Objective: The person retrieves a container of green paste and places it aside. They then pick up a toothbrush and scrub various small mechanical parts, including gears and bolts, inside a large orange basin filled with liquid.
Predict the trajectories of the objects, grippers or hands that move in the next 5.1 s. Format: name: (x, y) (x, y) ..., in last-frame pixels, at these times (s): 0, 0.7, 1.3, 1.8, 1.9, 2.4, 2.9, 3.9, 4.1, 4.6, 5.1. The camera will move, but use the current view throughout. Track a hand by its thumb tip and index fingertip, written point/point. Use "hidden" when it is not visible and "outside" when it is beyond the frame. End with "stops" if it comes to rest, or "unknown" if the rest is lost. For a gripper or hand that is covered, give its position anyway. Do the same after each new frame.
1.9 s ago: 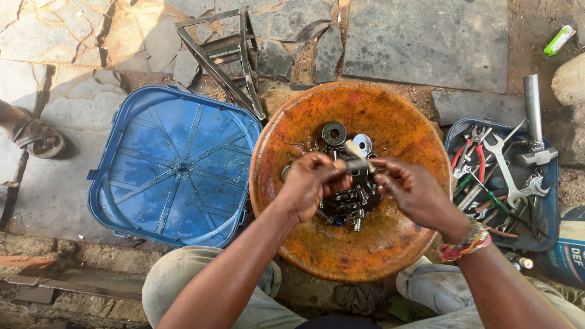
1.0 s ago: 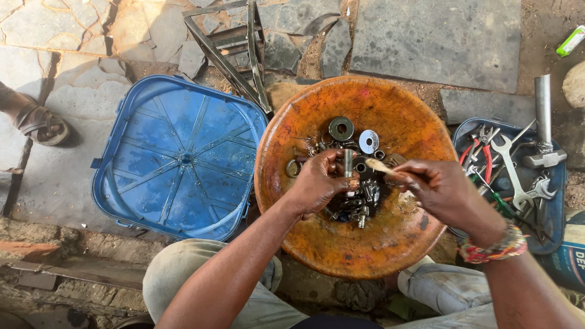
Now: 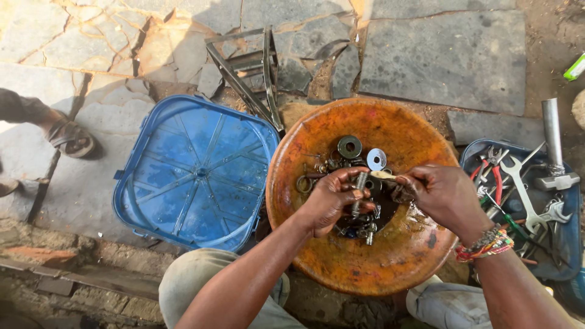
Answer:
small cream toothbrush: (389, 177) (382, 176) (389, 176) (375, 173) (377, 178) (379, 171) (374, 178) (372, 175) (387, 186) (393, 186) (376, 172)
long steel bolt: (359, 190) (355, 179) (355, 182) (351, 188) (346, 188) (351, 182) (346, 184) (345, 186) (342, 183) (347, 178) (349, 183)
left hand: (362, 195)/(368, 169) (364, 184)/(367, 162) (356, 179)/(367, 161) (347, 171)/(365, 162) (342, 168)/(361, 162) (341, 164)/(361, 158) (338, 160)/(357, 158) (340, 164)/(354, 159) (340, 167)/(350, 159) (353, 176)/(356, 158) (348, 172)/(357, 160)
right hand: (401, 181)/(397, 178) (395, 180)/(390, 179) (395, 179)/(392, 180) (388, 182)/(384, 181) (387, 179)/(384, 177) (388, 178)/(384, 178) (386, 180)/(383, 177) (382, 182)/(380, 181) (399, 191)/(403, 192) (403, 192)/(406, 199) (386, 183)/(382, 183)

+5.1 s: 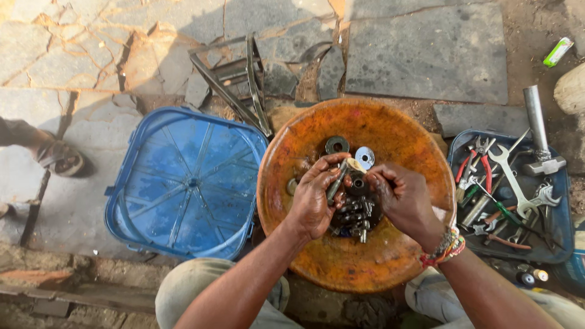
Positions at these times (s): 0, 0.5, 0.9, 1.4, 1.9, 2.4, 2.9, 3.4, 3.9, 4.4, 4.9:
small cream toothbrush: (363, 170) (360, 173) (366, 184) (381, 196) (369, 164) (362, 166) (365, 171) (391, 198) (358, 180) (350, 181) (363, 181)
left hand: (334, 172)/(343, 160) (330, 167)/(342, 156) (326, 162)/(340, 151) (344, 176)/(344, 157) (337, 167)/(344, 156) (334, 169)/(346, 159) (327, 166)/(338, 156) (332, 171)/(335, 153) (324, 166)/(338, 160) stops
right hand: (373, 180)/(369, 180) (371, 176)/(367, 173) (376, 184)/(377, 183) (392, 195)/(394, 199) (378, 177)/(375, 175) (373, 176)/(370, 173) (370, 180)/(367, 179) (401, 199)/(404, 201) (369, 191)/(369, 193) (361, 191)/(360, 187) (367, 187)/(366, 182)

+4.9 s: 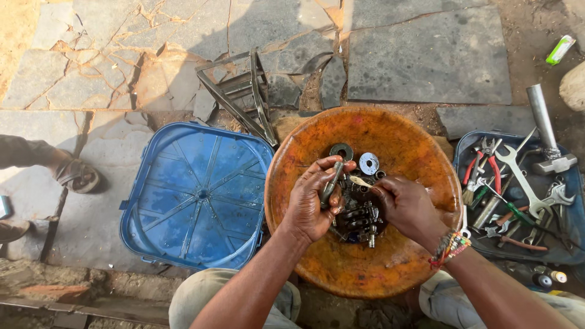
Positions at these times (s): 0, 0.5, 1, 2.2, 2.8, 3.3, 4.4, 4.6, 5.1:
small cream toothbrush: (367, 185) (363, 172) (365, 186) (361, 180) (367, 186) (387, 199) (365, 185) (370, 171) (397, 209)
long steel bolt: (332, 184) (338, 188) (337, 191) (341, 194) (336, 191) (333, 183) (339, 197) (337, 188) (335, 190)
left hand: (327, 167)/(336, 161) (340, 174)/(347, 165) (335, 173)/(346, 165) (340, 179)/(349, 170) (330, 176)/(341, 166) (331, 169)/(339, 160) (337, 177)/(347, 170) (335, 171)/(347, 162) (339, 177)/(343, 167)
right hand: (371, 191)/(370, 186) (371, 186)/(369, 183) (373, 187)/(371, 182) (373, 193)/(371, 193) (374, 189)/(372, 188) (399, 202)/(402, 207) (372, 191)/(372, 188) (377, 184)/(376, 181) (409, 210)/(410, 211)

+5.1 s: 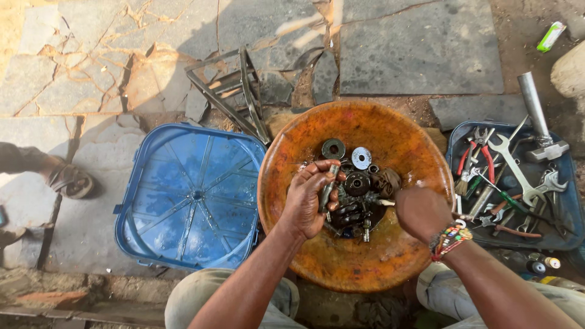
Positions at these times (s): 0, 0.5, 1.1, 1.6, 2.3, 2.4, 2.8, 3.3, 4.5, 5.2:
small cream toothbrush: (391, 204) (363, 177) (358, 178) (390, 215) (362, 172) (361, 177) (367, 190) (387, 205) (376, 198) (354, 187)
right hand: (404, 205)/(405, 205) (371, 187)/(369, 186) (369, 187)/(369, 183) (403, 212)/(402, 213) (373, 185)/(371, 183) (373, 184)/(370, 181) (376, 190)/(377, 188) (392, 201)/(393, 204) (386, 200)/(389, 201) (363, 190)/(363, 188)

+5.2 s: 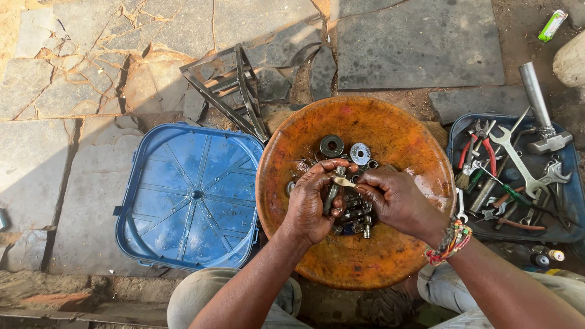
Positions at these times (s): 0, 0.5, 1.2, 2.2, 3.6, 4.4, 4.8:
small cream toothbrush: (352, 185) (384, 195) (367, 191) (386, 206) (385, 204) (361, 175) (371, 194)
left hand: (325, 170)/(338, 165) (321, 169)/(330, 158) (327, 169)/(339, 159) (336, 172)/(340, 159) (337, 180)/(339, 166) (326, 171)/(343, 162) (322, 174)/(337, 165)
right hand: (361, 188)/(361, 185) (395, 193)/(395, 193) (371, 190)/(371, 189) (397, 206)/(398, 208) (398, 200)/(404, 204) (369, 180)/(371, 178) (383, 191)/(386, 195)

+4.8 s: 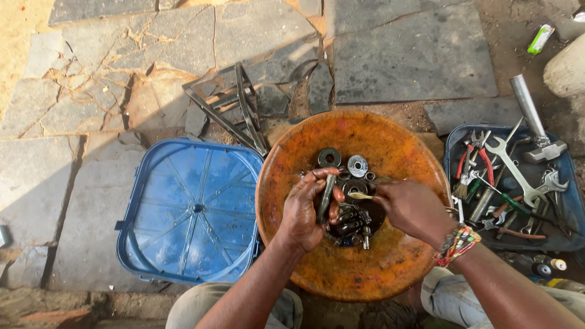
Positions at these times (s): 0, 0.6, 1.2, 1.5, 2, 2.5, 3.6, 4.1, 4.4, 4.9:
small cream toothbrush: (367, 197) (362, 187) (357, 184) (358, 186) (381, 206) (350, 186) (349, 190) (332, 193) (332, 193) (350, 181)
long steel bolt: (326, 196) (330, 188) (327, 195) (329, 195) (323, 189) (322, 184) (313, 185) (314, 173) (313, 170) (310, 173)
left hand: (319, 178)/(333, 169) (328, 178)/(338, 167) (321, 181)/(337, 170) (324, 179)/(341, 170) (319, 170)/(331, 164) (318, 164)/(330, 161) (309, 172)/(311, 171) (297, 154)/(310, 155) (290, 146)/(312, 160) (286, 147)/(307, 165)
right hand: (380, 194)/(383, 198) (372, 193)/(377, 199) (368, 185)/(368, 185) (371, 191)/(373, 188) (387, 207)/(394, 209) (361, 193)/(367, 193) (349, 195)/(353, 196) (343, 196)/(354, 200) (343, 196)/(354, 201) (352, 186)/(359, 190)

